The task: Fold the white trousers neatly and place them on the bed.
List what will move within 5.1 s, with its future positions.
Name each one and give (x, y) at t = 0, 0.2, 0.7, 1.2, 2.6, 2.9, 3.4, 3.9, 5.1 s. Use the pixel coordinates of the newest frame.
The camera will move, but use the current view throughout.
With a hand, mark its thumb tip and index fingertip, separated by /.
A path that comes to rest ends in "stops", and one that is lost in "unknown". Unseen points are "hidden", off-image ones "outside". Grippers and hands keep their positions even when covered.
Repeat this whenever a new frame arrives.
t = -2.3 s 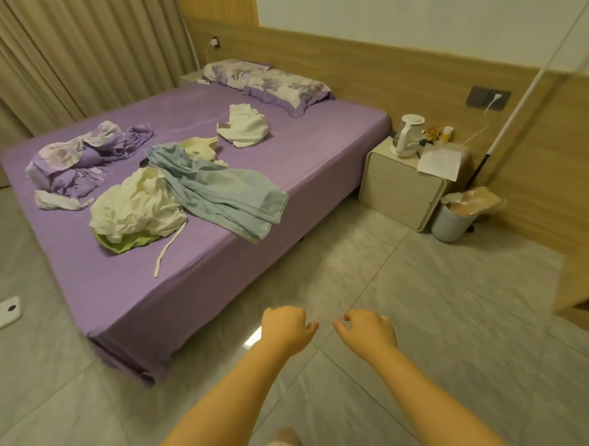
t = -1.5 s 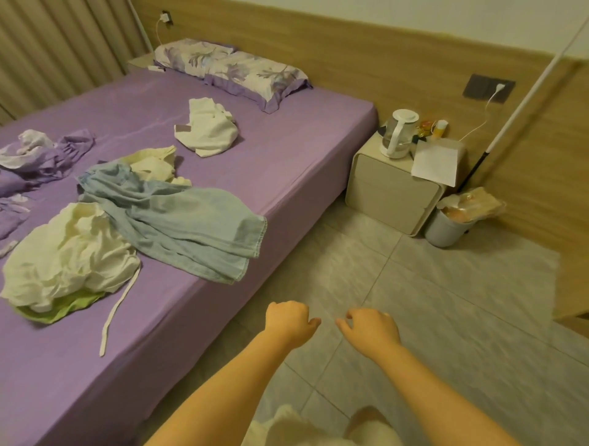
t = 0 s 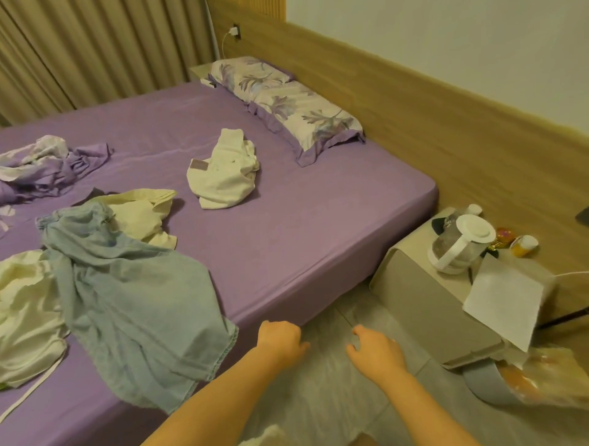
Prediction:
white trousers: (225, 172) (225, 172) (225, 172) (225, 172) (225, 172) (225, 172) (225, 172) (225, 168) (233, 71)
left hand: (306, 339)/(286, 348) (321, 309)/(305, 317) (332, 261)/(321, 271) (295, 224)/(282, 235) (255, 169)/(248, 181) (231, 156)/(225, 167) (217, 160)/(212, 163) (207, 167)/(209, 168) (207, 41)/(210, 42)
right hand: (348, 336)/(351, 323) (357, 304)/(359, 296) (358, 245)/(356, 240) (324, 215)/(321, 210) (271, 166)/(269, 166) (245, 154)/(247, 155) (230, 156)/(230, 155) (224, 152)/(223, 154) (228, 48)/(229, 45)

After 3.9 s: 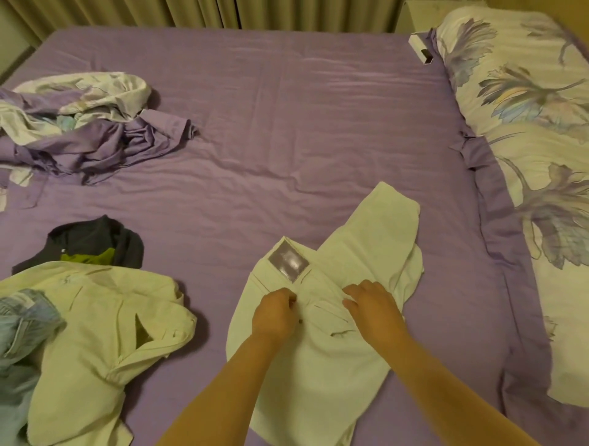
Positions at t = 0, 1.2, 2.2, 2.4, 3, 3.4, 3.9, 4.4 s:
white trousers: (324, 317) hidden hidden hidden outside outside outside outside

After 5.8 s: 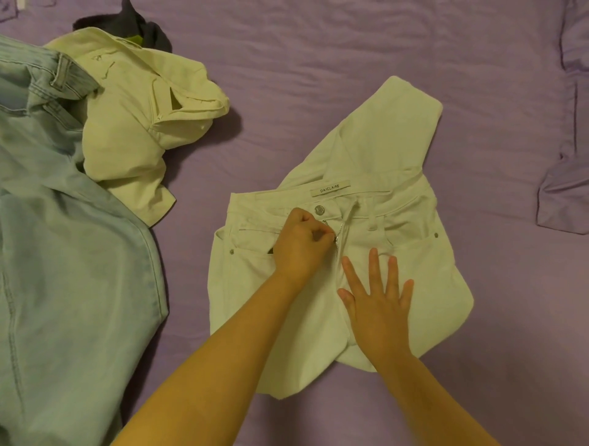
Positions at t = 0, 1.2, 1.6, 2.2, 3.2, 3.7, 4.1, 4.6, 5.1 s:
white trousers: (339, 259) (333, 254) (335, 247) (337, 250) (342, 264) (339, 262) (355, 276) hidden hidden
left hand: (331, 231)/(332, 233) (325, 210)/(314, 213) (333, 193)/(326, 208) (357, 212)/(349, 205) (339, 214)/(331, 207) (272, 216)/(214, 194) (256, 202)/(259, 205) unknown
right hand: (344, 284)/(350, 261) (337, 199)/(332, 188) (326, 197)/(327, 202) (346, 193)/(349, 191) (369, 219)/(376, 179) (377, 212)/(413, 171) (440, 194)/(421, 199) unknown

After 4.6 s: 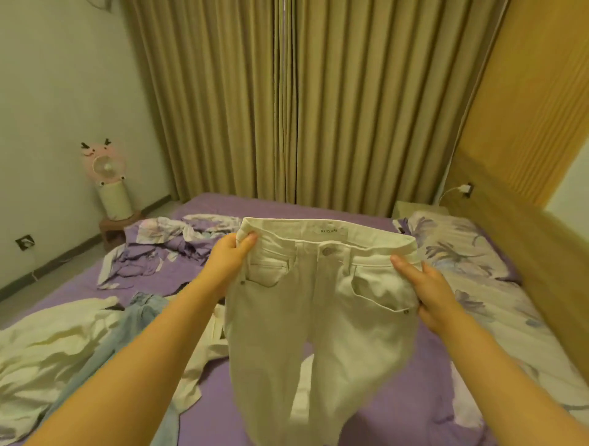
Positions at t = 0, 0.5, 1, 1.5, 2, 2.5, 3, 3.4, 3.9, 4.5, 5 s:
white trousers: (318, 322) (350, 217) (366, 246) (351, 230) (342, 206) (329, 218) (258, 270) (221, 297) (273, 400) (252, 359) (318, 395)
left hand: (255, 233)/(260, 241) (239, 25)/(246, 54) (272, 19)/(255, 66) outside/(293, 35) outside/(393, 9) outside/(305, 56) (372, 70)/(322, 90) (269, 91)/(216, 142) (277, 243)/(241, 280) (255, 190)/(211, 218) (311, 277)/(247, 291)
right hand: (389, 259)/(384, 259) (502, 10)/(499, 26) (533, 20)/(533, 24) outside/(472, 9) outside (391, 127)/(433, 87) (259, 157)/(289, 135) (245, 277)/(261, 263) (244, 303)/(251, 297) (318, 307)/(321, 293) (399, 314)/(394, 319)

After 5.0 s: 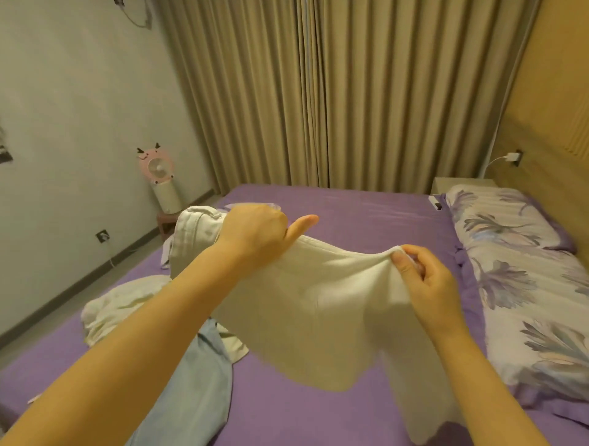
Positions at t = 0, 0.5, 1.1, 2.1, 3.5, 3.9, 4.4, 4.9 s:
white trousers: (327, 313) (295, 412) (259, 410) (262, 411) (304, 408) (318, 403) (339, 393) (356, 410)
left hand: (317, 222)/(270, 239) (270, 343)/(248, 360) (238, 355)/(218, 365) (238, 361)/(230, 356) (390, 426)/(391, 418) (401, 418)/(403, 415) (430, 410)/(440, 409) (436, 398)/(437, 386)
right hand: (395, 252)/(391, 256) (324, 358)/(324, 363) (280, 358)/(284, 363) (280, 359)/(284, 360) outside/(423, 431) outside (458, 444)/(467, 403) (448, 390)/(454, 397)

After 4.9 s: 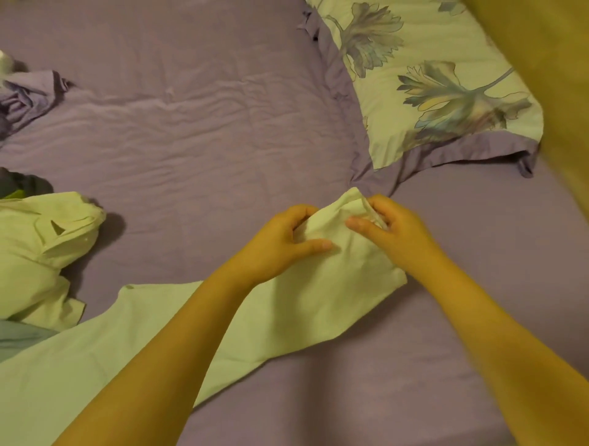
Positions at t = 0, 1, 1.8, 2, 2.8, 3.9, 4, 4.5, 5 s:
white trousers: (230, 331) (230, 326) (253, 340) (239, 333) (220, 329) (214, 332) (214, 332) (210, 331) (193, 352)
left hand: (334, 241)/(330, 221) (326, 303)/(327, 283) (313, 233)/(311, 244) (288, 251)/(269, 223) (238, 308)/(231, 283) (262, 344)/(257, 342) (261, 342)/(257, 340) (253, 342)/(255, 334) (253, 313)/(250, 307)
right hand: (346, 219)/(354, 222) (406, 297)/(412, 287) (411, 278)/(413, 265) (398, 311)/(410, 288) (369, 359)/(354, 338) (345, 350)/(345, 353) (348, 355)/(348, 357) (290, 371)/(278, 356) (300, 317)/(298, 279)

